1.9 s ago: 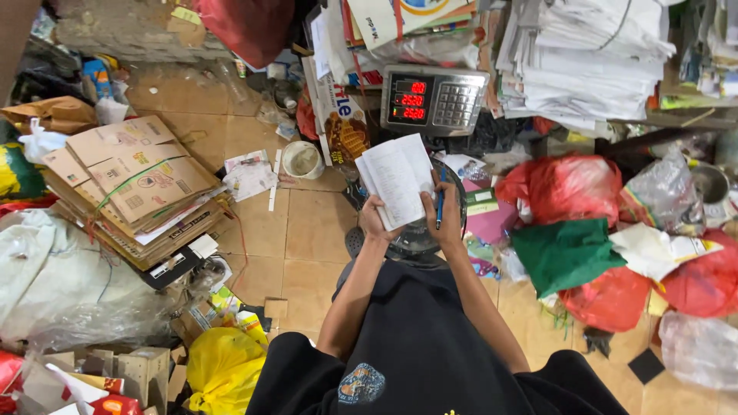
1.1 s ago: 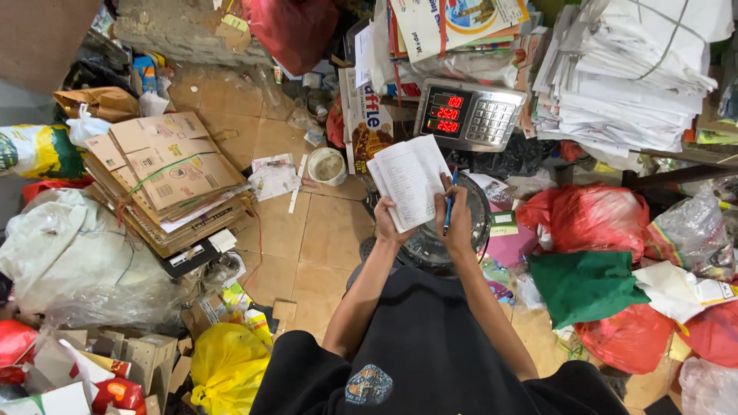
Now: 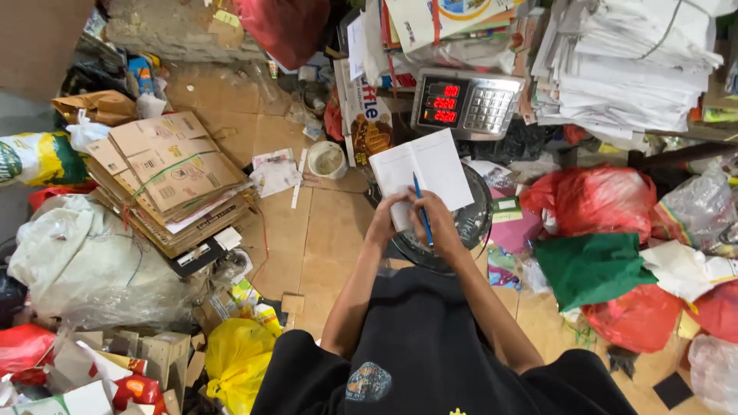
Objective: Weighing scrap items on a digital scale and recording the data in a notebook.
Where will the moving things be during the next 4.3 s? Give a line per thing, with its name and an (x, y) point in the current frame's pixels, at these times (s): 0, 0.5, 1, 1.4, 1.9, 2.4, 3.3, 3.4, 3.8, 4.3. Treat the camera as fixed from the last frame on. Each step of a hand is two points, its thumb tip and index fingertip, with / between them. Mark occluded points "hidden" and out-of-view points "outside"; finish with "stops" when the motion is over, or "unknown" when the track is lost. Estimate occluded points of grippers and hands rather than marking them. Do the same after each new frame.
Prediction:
small notebook with green cover: (420, 176) (431, 211) (446, 218) (458, 205) (456, 205) (458, 208) (457, 209) (457, 208) (455, 210) (450, 213)
blue pencil: (422, 209) (460, 182) (465, 183) (458, 208) (484, 215) (490, 214) (488, 220) (489, 219) (485, 218) (481, 221)
left hand: (401, 194)/(410, 195) (427, 221)/(429, 205) (443, 222)/(442, 204) (439, 209)/(442, 194) (436, 199)/(441, 186) (431, 201)/(437, 185) (433, 203)/(439, 182) (433, 202)/(440, 180) (428, 201)/(437, 185) (425, 204)/(432, 188)
right hand: (412, 212)/(417, 207) (450, 177)/(457, 174) (453, 173)/(459, 175) (454, 195)/(456, 178) (447, 188)/(461, 190) (442, 189)/(455, 191) (442, 186)/(456, 192) (442, 186)/(456, 193) (439, 187)/(453, 194) (433, 194)/(447, 198)

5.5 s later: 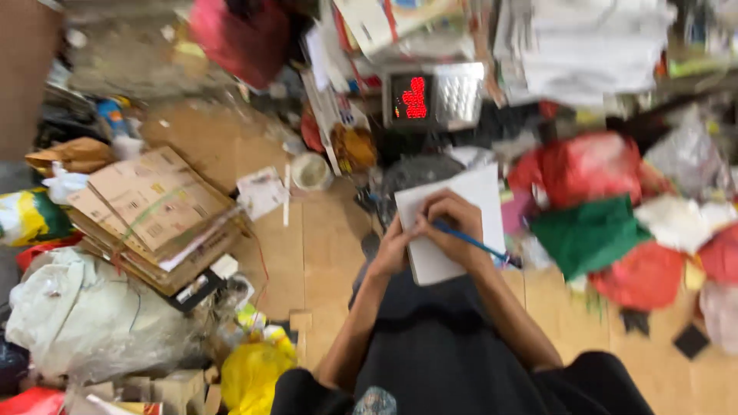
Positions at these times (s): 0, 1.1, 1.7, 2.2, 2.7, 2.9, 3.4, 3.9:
small notebook with green cover: (444, 225) (457, 238) (462, 234) (460, 236) (456, 243) stops
blue pencil: (470, 241) (507, 246) (516, 249) (521, 244) (521, 257) (517, 260) (509, 251) (519, 246)
left hand: (418, 226)/(419, 205) (428, 232)/(442, 216) (433, 232)/(447, 216) (433, 231)/(447, 215) (425, 233)/(441, 221) (438, 243)/(445, 222) (434, 236)/(443, 219) (436, 238)/(446, 224)
right hand: (418, 220)/(431, 222) (441, 205)/(458, 220) (444, 207)/(465, 219) (447, 203)/(468, 216) (449, 212)/(469, 224) (447, 209)/(466, 222) stops

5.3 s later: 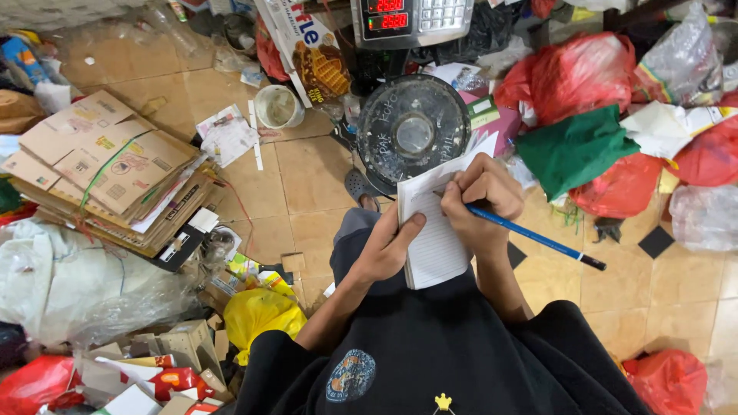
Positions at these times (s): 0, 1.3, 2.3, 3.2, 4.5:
small notebook with green cover: (441, 222) (447, 236) (462, 221) (427, 219) (426, 218)
blue pencil: (528, 234) (544, 247) (577, 232) (531, 229) (535, 203)
left hand: (422, 218)/(430, 193) (383, 239)/(433, 202) (439, 247)/(448, 207) (403, 243)/(421, 211) (405, 245)/(423, 207)
right hand: (447, 179)/(471, 201) (458, 201)/(481, 216) (483, 191)/(512, 200) (452, 180)/(473, 200) (449, 176)/(474, 191)

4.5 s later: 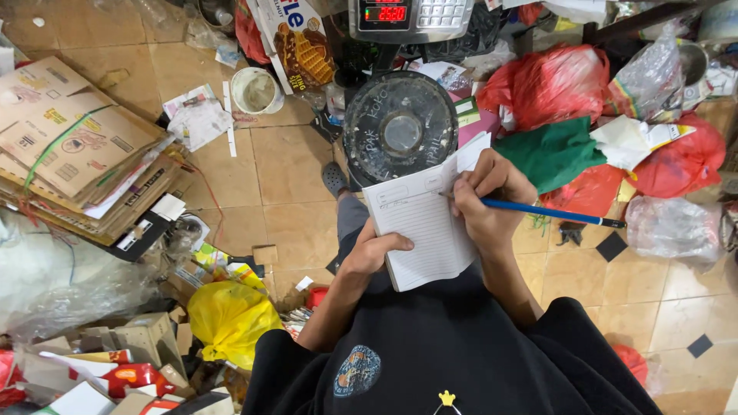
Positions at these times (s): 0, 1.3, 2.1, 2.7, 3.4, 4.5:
small notebook with green cover: (427, 219) (420, 228) (386, 213) (432, 174) (447, 24) outside
blue pencil: (544, 212) (473, 257) (394, 232) (434, 176) hidden hidden
black lidded bucket with handle: (400, 131) (400, 131) (400, 131) (400, 131) (400, 131) (440, 158)
left hand: (405, 246)/(423, 208) (386, 230)/(419, 203) (366, 209)/(380, 193) (405, 173)/(419, 164) (456, 64)/(432, 38) (422, 185)/(425, 158)
right hand: (458, 180)/(483, 197) (469, 221)/(448, 196) (392, 225)/(381, 206) (488, 175)/(499, 141) (488, 61)/(492, 28) (428, 195)/(440, 170)

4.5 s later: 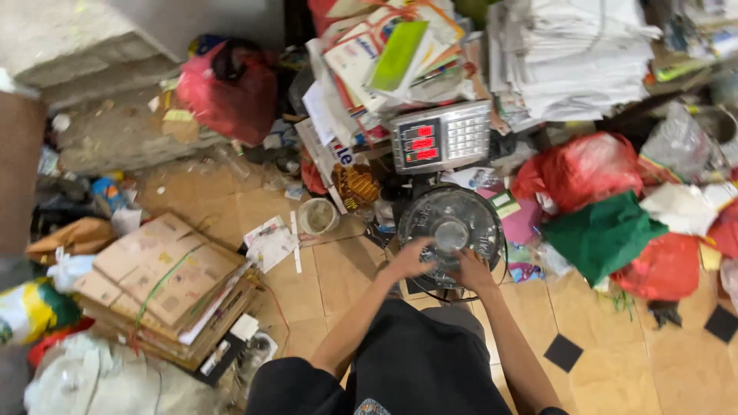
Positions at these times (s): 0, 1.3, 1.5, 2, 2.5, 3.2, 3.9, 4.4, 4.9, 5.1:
black lidded bucket with handle: (451, 235) (441, 316) (429, 383) outside outside outside outside outside outside outside
left hand: (435, 263)/(434, 238) (439, 355)/(433, 355) (455, 414)/(449, 414) outside outside outside outside outside outside outside
right hand: (444, 271)/(452, 247) (456, 347)/(454, 334) (462, 409)/(454, 396) outside outside outside outside outside outside outside

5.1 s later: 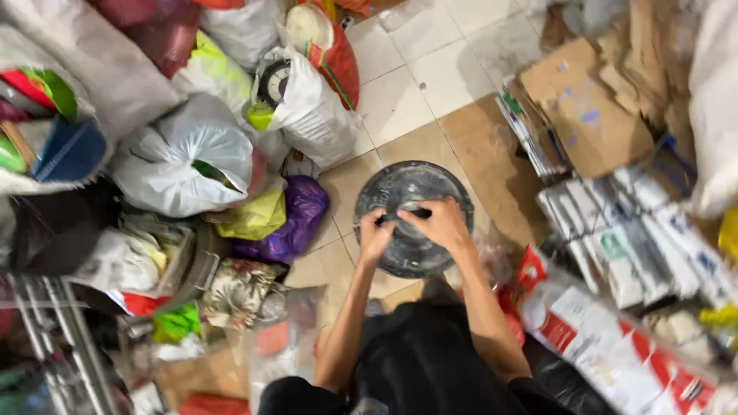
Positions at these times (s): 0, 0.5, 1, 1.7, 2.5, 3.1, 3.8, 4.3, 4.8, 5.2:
black lidded bucket with handle: (413, 219) (424, 79) (325, 130) (190, 303) (101, 379) (134, 382) (126, 371) (116, 362) stops
knotted red plastic bag: (214, 406) (214, 406) (214, 406) (214, 406) (214, 406) (214, 406) (214, 406) (213, 337) (209, 326) (233, 341)
left hand: (394, 222)/(394, 221) (399, 128)/(395, 135) (346, 163)/(351, 174) (235, 302)/(236, 309) (141, 359)/(137, 366) (180, 352)/(175, 357) (197, 358)/(169, 370) (200, 378)/(175, 392) (244, 376)/(247, 373) (239, 387)/(208, 409)
right hand: (400, 210)/(414, 202) (409, 114)/(417, 103) (343, 143)/(333, 127) (219, 290)/(216, 281) (132, 331)/(131, 326) (169, 343)/(165, 337) (190, 329)/(177, 332) (173, 390)/(157, 375) (174, 376)/(172, 370) (223, 392)/(219, 386)

